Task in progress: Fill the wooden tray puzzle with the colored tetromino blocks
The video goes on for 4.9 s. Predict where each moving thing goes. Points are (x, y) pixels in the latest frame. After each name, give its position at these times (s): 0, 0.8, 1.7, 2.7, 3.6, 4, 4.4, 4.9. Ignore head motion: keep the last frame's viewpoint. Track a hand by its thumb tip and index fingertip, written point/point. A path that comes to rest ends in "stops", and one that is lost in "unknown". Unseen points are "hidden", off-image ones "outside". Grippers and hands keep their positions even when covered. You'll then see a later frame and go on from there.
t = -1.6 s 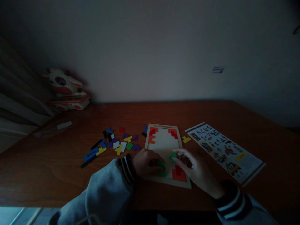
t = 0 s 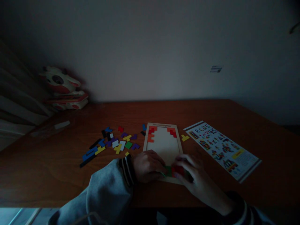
green square block: (162, 174) (155, 143) hidden hidden (158, 130) stops
green square block: hidden (190, 172) (161, 130) (161, 129) (164, 130) stops
yellow T-shaped block: (185, 137) (185, 137) hidden hidden (184, 139) (183, 138) (181, 136) (168, 135)
yellow T-shaped block: (117, 149) (117, 149) (117, 149) (117, 149) (117, 149) (117, 149) (126, 155) hidden
left hand: (163, 177)/(167, 176) (153, 143)/(155, 139) (160, 139)/(160, 136) (161, 141)/(160, 134) (132, 139)/(129, 128) (117, 158)/(109, 138) (127, 157)/(127, 138) (131, 158)/(132, 154)
right hand: (177, 172)/(174, 167) (193, 178)/(186, 168) (166, 134)/(163, 132) (165, 133)/(162, 127) (184, 143)/(181, 137) (188, 143)/(182, 139) (186, 137)/(183, 132) (172, 135)/(171, 133)

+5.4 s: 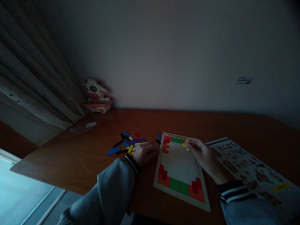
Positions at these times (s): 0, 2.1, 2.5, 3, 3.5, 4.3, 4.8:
yellow T-shaped block: (186, 146) (203, 142) (196, 143) (178, 161) (179, 150) (170, 143) (169, 143)
yellow T-shaped block: hidden (200, 137) (192, 139) (172, 153) (167, 149) stops
left hand: (159, 152)/(159, 151) (152, 138)/(151, 137) (164, 154)/(167, 150) (170, 160)/(170, 153) (166, 151)/(166, 151) stops
right hand: (188, 143)/(186, 140) (205, 136)/(204, 133) (197, 138)/(196, 137) (175, 154)/(174, 154) (181, 147)/(178, 146) (172, 143)/(172, 143) (172, 150)/(166, 147)

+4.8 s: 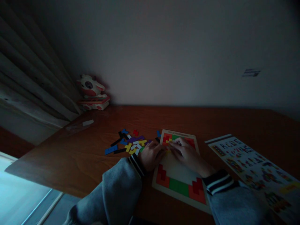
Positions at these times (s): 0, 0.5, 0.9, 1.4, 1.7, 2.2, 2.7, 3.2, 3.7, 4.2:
yellow T-shaped block: (169, 142) (171, 143) (170, 142) (175, 137) (174, 138) (173, 139) (173, 139) (173, 138) (173, 139) (175, 136)
yellow T-shaped block: (167, 149) (165, 143) (166, 146) (169, 143) stops
purple block: hidden hidden hidden (149, 143) (149, 143) (149, 141) (150, 138) (153, 138) (155, 137) (168, 148)
left hand: (165, 152)/(166, 151) (161, 143)/(162, 143) (164, 149)/(162, 146) (146, 141)/(144, 138) (145, 140)/(144, 137) (151, 143)/(151, 140) (153, 139)/(151, 135) (157, 139)/(155, 136) (156, 136)/(153, 135) (170, 151)/(170, 146)
right hand: (172, 149)/(166, 145) (175, 146)/(170, 140) (172, 149)/(169, 148) (179, 140)/(178, 139) (178, 140)/(177, 140) (178, 141)/(176, 141) (177, 141)/(176, 141) (178, 141)/(177, 141) (178, 141)/(177, 140) (179, 139)/(178, 138)

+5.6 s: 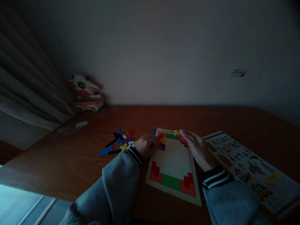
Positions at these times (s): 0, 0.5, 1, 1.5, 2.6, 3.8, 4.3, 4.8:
yellow T-shaped block: (177, 133) (179, 136) (170, 146) (164, 162) (157, 167) (159, 174) stops
left hand: (158, 142)/(160, 141) (159, 163)/(163, 150) (159, 147)/(161, 144) (157, 144)/(160, 142) (157, 146)/(159, 144) (137, 145)/(138, 139) (144, 152)/(146, 145) (141, 147)/(146, 142)
right hand: (182, 133)/(180, 131) (183, 135)/(185, 131) (173, 143)/(172, 140) (163, 158)/(161, 157) (160, 164)/(159, 159) (178, 143)/(176, 143) (188, 155)/(187, 152) (191, 156)/(188, 153)

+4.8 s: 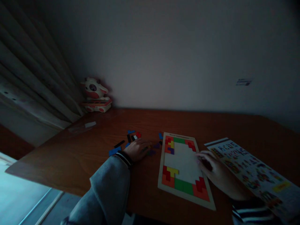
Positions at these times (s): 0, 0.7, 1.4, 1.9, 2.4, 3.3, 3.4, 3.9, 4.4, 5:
black bar block: (161, 143) (161, 143) (161, 143) (162, 147) (163, 145) (163, 142) (168, 147) (176, 140) (183, 148) (193, 159)
black bar block: (119, 144) (119, 144) (125, 142) hidden hidden hidden hidden (152, 144) (152, 141) (163, 143)
left hand: (150, 148)/(153, 144) (150, 153)/(152, 146) (125, 143)/(128, 140) (161, 149)/(164, 146) (162, 143)/(164, 138) (163, 143)/(159, 140) (166, 148)/(161, 145) (148, 142)/(152, 142) (148, 143)/(152, 141) (159, 144)/(162, 141)
right hand: (199, 160)/(196, 157) (199, 160)/(197, 155) (204, 159)/(202, 155) (203, 158)/(200, 156) (203, 158)/(199, 156) (175, 146)/(172, 141) (171, 148)/(167, 145) (182, 141)/(182, 144) unknown

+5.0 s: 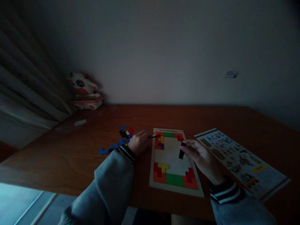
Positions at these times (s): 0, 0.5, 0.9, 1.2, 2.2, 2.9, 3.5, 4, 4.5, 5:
black bar block: (182, 151) (171, 170) (172, 171) stops
black bar block: (154, 137) (167, 151) (169, 154) (169, 155) (182, 143) (184, 142) (183, 142) (183, 143) (193, 144) (193, 142)
yellow T-shaped block: (139, 142) (139, 142) (139, 142) (139, 142) (139, 142) (139, 142) (140, 140) (141, 138) (141, 138) (177, 154)
left hand: (151, 139)/(154, 136) (164, 152)/(163, 151) (166, 157)/(165, 155) (168, 158)/(165, 156) (170, 166)/(173, 158) (140, 143)/(141, 139) unknown
right hand: (182, 149)/(183, 145) (169, 171)/(170, 169) (169, 169)/(176, 162) (174, 159)/(174, 155) (189, 142)/(189, 141) (190, 141)/(190, 141) (189, 141)/(189, 141) (190, 142)/(189, 141) (198, 141)/(197, 140) (198, 140)/(196, 141)

